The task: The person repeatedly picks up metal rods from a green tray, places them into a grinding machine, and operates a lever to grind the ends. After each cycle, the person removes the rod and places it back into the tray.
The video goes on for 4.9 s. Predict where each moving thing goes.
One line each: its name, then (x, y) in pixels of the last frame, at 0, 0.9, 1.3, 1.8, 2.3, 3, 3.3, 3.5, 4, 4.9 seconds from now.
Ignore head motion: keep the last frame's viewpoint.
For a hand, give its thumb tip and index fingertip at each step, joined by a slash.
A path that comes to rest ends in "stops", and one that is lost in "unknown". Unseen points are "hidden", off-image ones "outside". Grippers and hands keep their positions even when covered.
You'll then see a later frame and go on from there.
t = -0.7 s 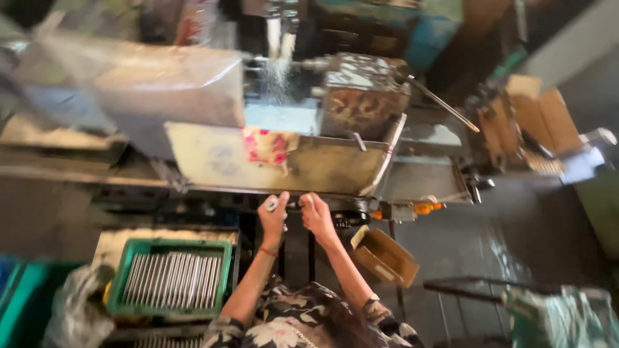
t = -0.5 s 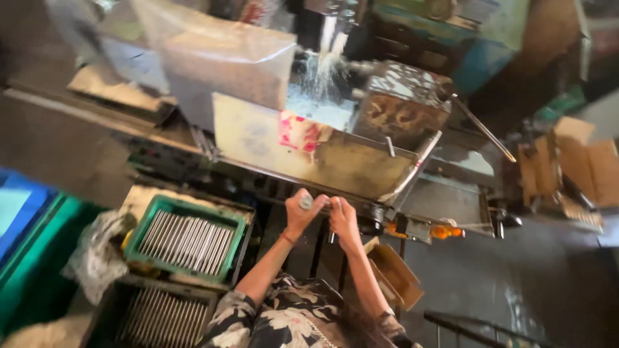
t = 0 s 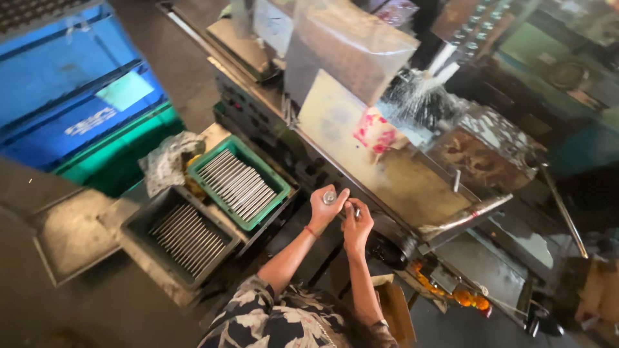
steel rod: (328, 201) (253, 192) (258, 191) stops
steel rod: hidden hidden hidden hidden (201, 261) (299, 209) (302, 232) (303, 214) (302, 214) (333, 232)
metal clamp collar: (330, 197) (317, 209) (312, 228) (291, 219) (292, 222) (309, 206) (313, 231) (307, 212) (306, 212) (336, 231)
small metal wrench: (348, 214) (332, 223) (330, 240) (308, 229) (309, 232) (325, 219) (328, 235) (328, 220) (328, 219) (351, 248)
left hand: (346, 190)/(333, 203) (260, 200)/(260, 193) (223, 212)/(224, 209) (224, 248)/(223, 252) (226, 247)/(225, 246) (306, 211)/(312, 203) (312, 239)/(314, 223) (317, 223)/(314, 214) (318, 219)/(312, 215) (351, 244)/(342, 241)
right hand: (348, 202)/(349, 199) (332, 222)/(334, 220) (326, 239)/(327, 236) (304, 230)/(307, 226) (304, 233)/(307, 228) (329, 221)/(327, 218) (336, 227)/(330, 242) (338, 221)/(329, 233) (339, 218)/(329, 229) (348, 253)/(354, 248)

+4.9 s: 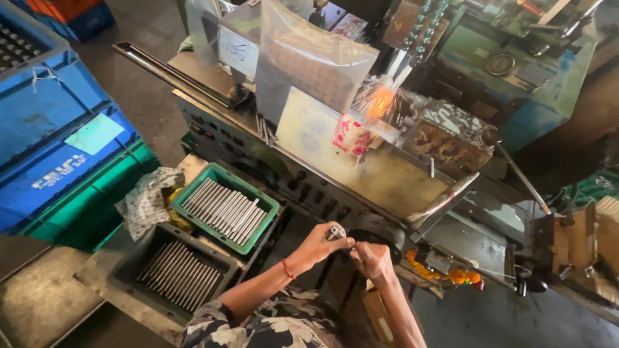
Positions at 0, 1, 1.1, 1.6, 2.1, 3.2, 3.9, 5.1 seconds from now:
steel rod: (333, 235) (365, 228) (356, 221) (332, 193) (328, 192) (397, 116) (386, 111) (384, 94)
metal clamp collar: (336, 233) (377, 197) (371, 191) (355, 171) (349, 171) hidden hidden (375, 85)
small metal wrench: (352, 246) (383, 217) (386, 214) (369, 187) (363, 188) hidden hidden hidden
long metal lever: (523, 179) (523, 179) (523, 179) (523, 179) (523, 179) (522, 183) (509, 191) (515, 186)
left hand: (352, 242)/(343, 242) (391, 201)/(387, 203) (382, 196)/(378, 199) (363, 178)/(362, 180) (357, 177)/(356, 176) (408, 91)/(404, 94) (390, 88)/(385, 85) (389, 85)/(374, 80)
right hand: (350, 252)/(355, 247) (374, 242)/(372, 241) (389, 220)/(386, 217) (366, 191)/(370, 183) (357, 191)/(353, 197) (544, 176)/(547, 189) (540, 198)/(534, 216) (553, 191)/(542, 207)

